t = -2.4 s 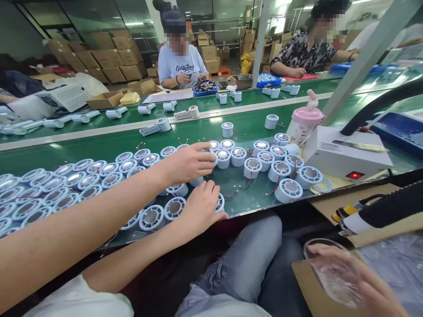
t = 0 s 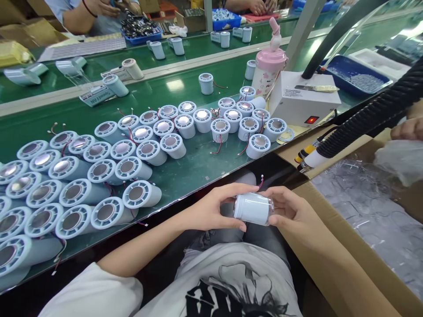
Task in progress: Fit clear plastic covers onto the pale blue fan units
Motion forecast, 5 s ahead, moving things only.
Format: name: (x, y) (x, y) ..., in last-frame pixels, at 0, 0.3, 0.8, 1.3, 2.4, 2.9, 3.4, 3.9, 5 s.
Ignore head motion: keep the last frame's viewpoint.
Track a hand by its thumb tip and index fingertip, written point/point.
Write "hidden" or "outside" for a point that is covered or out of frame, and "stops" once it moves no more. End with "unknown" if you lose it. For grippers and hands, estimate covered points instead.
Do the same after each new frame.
pale blue fan unit: (251, 209) (253, 209) (251, 210) (252, 208) hidden (145, 74) (211, 81) stops
pale blue fan unit: (173, 145) (173, 145) (173, 145) (173, 145) (173, 145) (173, 145) (189, 173) (226, 211) (246, 206)
clear plastic cover: hidden hidden hidden hidden hidden hidden hidden (251, 198) (257, 206)
right hand: (265, 218)/(262, 198) (268, 207)/(262, 198) (267, 191)/(259, 207) (268, 188)/(252, 222) (343, 179)/(336, 187) unknown

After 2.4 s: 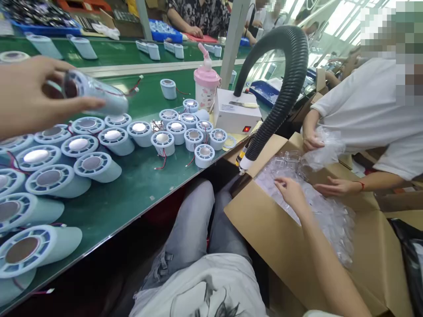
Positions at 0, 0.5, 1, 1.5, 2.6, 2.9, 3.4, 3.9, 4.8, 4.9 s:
pale blue fan unit: hidden (29, 95) (163, 92) stops
pale blue fan unit: (116, 141) (116, 141) (131, 205) (176, 238) (196, 226) (199, 225) (198, 231) (196, 233) stops
clear plastic cover: hidden hidden hidden (201, 216) (201, 226) (204, 225) (202, 231) stops

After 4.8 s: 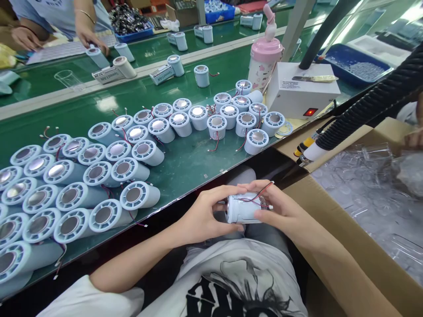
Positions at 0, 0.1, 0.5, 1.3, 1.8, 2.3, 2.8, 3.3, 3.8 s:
pale blue fan unit: (243, 209) (242, 208) (236, 199) (273, 178) (297, 168) (294, 185) (268, 216) (265, 220) (264, 223)
clear plastic cover: (256, 208) (254, 207) (249, 199) (277, 184) (294, 174) (289, 190) (275, 218) (274, 221) (274, 222)
left hand: (247, 233)/(249, 191) (245, 233)/(248, 192) (243, 223)/(241, 183) (275, 183)/(272, 164) (301, 166)/(292, 161) (279, 205)/(282, 167) (256, 245)/(273, 193) (254, 248)/(272, 198) (251, 248)/(272, 202)
right hand: (252, 204)/(244, 191) (247, 209)/(243, 193) (263, 211)/(250, 182) (272, 196)/(283, 180) (288, 183)/(299, 171) (283, 206)/(292, 184) (274, 237)/(276, 205) (280, 228)/(273, 203) (283, 205)/(271, 221)

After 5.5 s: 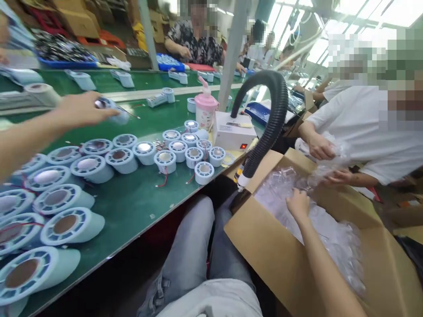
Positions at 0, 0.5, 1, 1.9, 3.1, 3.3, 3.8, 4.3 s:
pale blue fan unit: (112, 110) (167, 118) stops
pale blue fan unit: (73, 225) (73, 225) (137, 233) (194, 244) (194, 255) (190, 259) (197, 259) (195, 257)
clear plastic cover: hidden hidden hidden (208, 242) (209, 251) (207, 254) (213, 255) (212, 252)
left hand: (118, 97)/(107, 105) (116, 175)/(62, 191) (135, 249)/(129, 221) (203, 270)/(204, 226) (175, 284)/(190, 231) (142, 274)/(167, 228) (194, 299)/(206, 232) (198, 288)/(205, 232)

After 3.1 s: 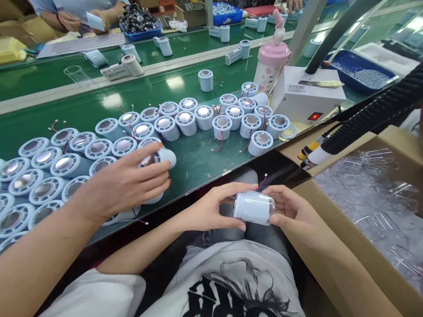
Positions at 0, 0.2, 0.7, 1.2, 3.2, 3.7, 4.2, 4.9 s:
pale blue fan unit: (252, 208) (253, 209) (254, 212) (252, 210) (178, 77) (223, 78) stops
pale blue fan unit: hidden (157, 167) (157, 167) (157, 167) (157, 167) (153, 173) (189, 171) (233, 207)
clear plastic cover: hidden hidden hidden hidden hidden hidden (309, 199) (259, 192)
left hand: (233, 225)/(246, 187) (211, 207)/(228, 178) (245, 241)/(262, 192) (251, 235)/(258, 193) (198, 75)/(186, 86) (173, 173)/(141, 186) (178, 148)/(177, 137) (243, 191)/(246, 194)
right hand: (266, 218)/(262, 196) (270, 208)/(263, 198) (270, 192)/(261, 210) (276, 201)/(256, 205) (344, 207)/(340, 205) unknown

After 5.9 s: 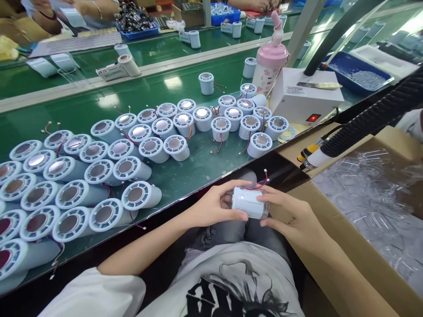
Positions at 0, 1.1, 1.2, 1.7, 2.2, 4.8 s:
pale blue fan unit: (249, 203) (256, 212) (256, 211) (257, 213) (255, 209) (172, 80)
clear plastic cover: (258, 205) (266, 213) (266, 213) (267, 214) (266, 212) hidden
pale blue fan unit: (176, 147) (176, 147) (176, 147) (176, 147) (176, 147) (206, 194)
left hand: (251, 220)/(253, 184) (254, 234)/(265, 193) (253, 235)/(266, 193) (251, 235)/(265, 194) (252, 231)/(259, 192) (214, 177)/(214, 177)
right hand: (262, 218)/(257, 200) (274, 205)/(265, 200) (274, 203)/(265, 202) (273, 193)/(264, 214) (283, 214)/(262, 191) unknown

